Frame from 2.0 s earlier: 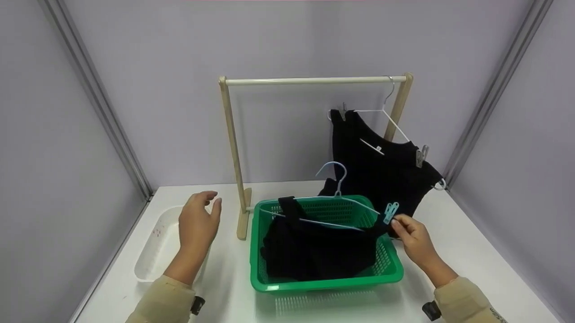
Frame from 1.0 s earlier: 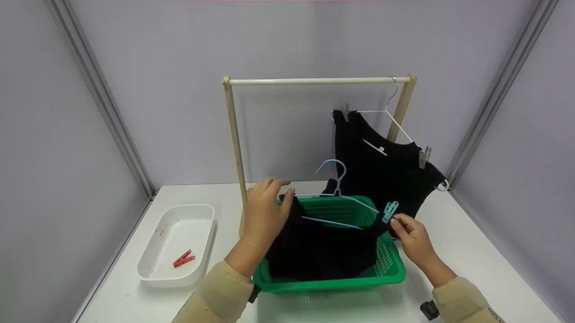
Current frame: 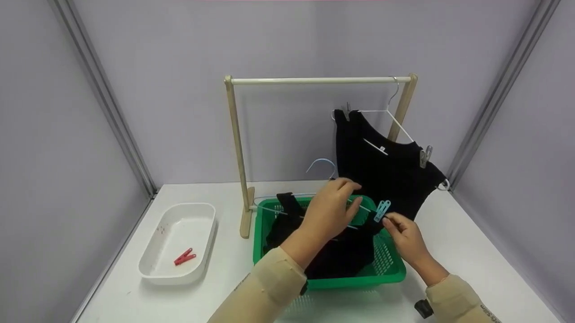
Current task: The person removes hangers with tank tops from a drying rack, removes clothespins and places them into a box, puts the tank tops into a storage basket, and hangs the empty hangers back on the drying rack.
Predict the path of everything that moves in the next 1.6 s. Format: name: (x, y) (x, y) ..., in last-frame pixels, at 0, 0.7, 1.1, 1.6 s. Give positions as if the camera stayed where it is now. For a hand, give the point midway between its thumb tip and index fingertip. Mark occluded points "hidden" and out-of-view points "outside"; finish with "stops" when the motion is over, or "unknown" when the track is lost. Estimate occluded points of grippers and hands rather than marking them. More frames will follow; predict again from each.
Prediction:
left hand: (359, 192) (378, 194) (383, 203) (387, 207)

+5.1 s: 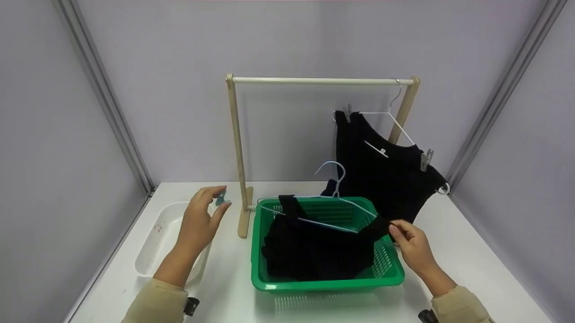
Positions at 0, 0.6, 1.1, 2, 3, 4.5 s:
light blue clothespin: (220, 198) (185, 217) (180, 228) hidden hidden hidden
left hand: (226, 195) (191, 214) (183, 224) (180, 235) (181, 242) (200, 219)

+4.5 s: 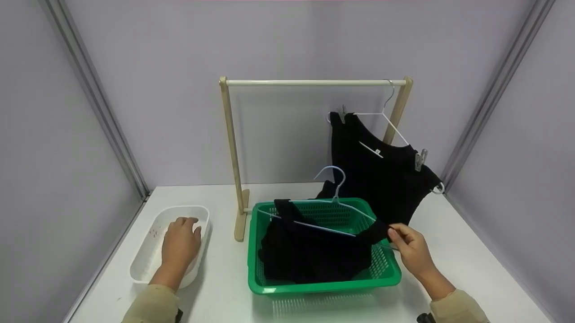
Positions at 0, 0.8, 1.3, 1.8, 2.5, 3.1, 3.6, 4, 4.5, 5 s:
light blue wire hanger: (332, 210) (335, 208) (334, 209) (331, 211) (330, 216) (330, 213) (333, 210) (337, 208) (340, 206) (342, 203)
left hand: (196, 224) (227, 203) (259, 198) (277, 204) (278, 212) (277, 211) (271, 207) (263, 202) (252, 195) (245, 195)
right hand: (386, 232) (390, 230) (389, 230) (386, 232) (385, 235) (388, 230) (390, 230) (393, 231) (398, 230) (400, 230)

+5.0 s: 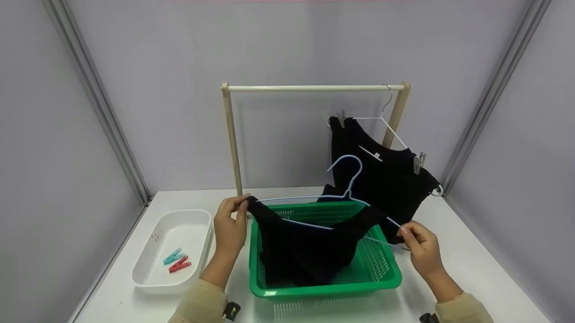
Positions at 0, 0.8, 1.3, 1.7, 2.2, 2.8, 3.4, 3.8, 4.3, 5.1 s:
left hand: (247, 199) (251, 211) (264, 221) (270, 227) (277, 234) (278, 231) (275, 218) (271, 208) (265, 200) (275, 207)

